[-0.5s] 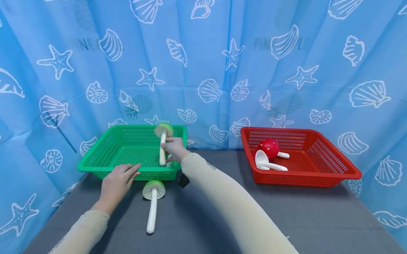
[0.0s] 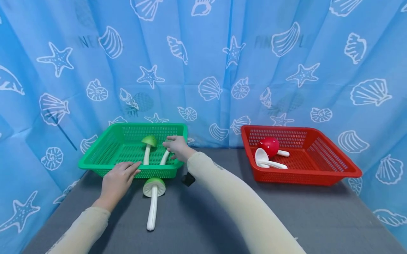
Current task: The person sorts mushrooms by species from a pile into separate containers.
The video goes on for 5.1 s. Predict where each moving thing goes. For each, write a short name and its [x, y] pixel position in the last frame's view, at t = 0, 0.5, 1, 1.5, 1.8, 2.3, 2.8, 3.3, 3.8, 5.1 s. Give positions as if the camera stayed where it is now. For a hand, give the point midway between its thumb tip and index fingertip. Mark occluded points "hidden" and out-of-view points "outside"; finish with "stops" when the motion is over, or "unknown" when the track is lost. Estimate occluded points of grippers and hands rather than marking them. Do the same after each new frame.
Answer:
green-capped toy mushroom with white stem: [154, 198] [154, 198] [154, 198] [154, 198] [154, 198] [154, 198] [154, 198] [154, 198] [155, 198] [159, 179]
right hand: [169, 140] [176, 139] [182, 141] [187, 145] [189, 155] [185, 178] [174, 192] [162, 198] [158, 199] [162, 179]

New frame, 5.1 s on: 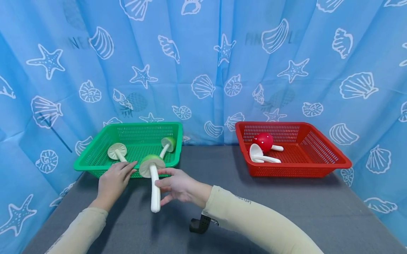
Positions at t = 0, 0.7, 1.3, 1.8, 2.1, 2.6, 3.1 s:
green-capped toy mushroom with white stem: [155, 178] [156, 160] [154, 151] [151, 144] [152, 142] [154, 141] [145, 154]
right hand: [158, 177] [160, 161] [158, 151] [155, 144] [157, 142] [159, 141] [159, 145]

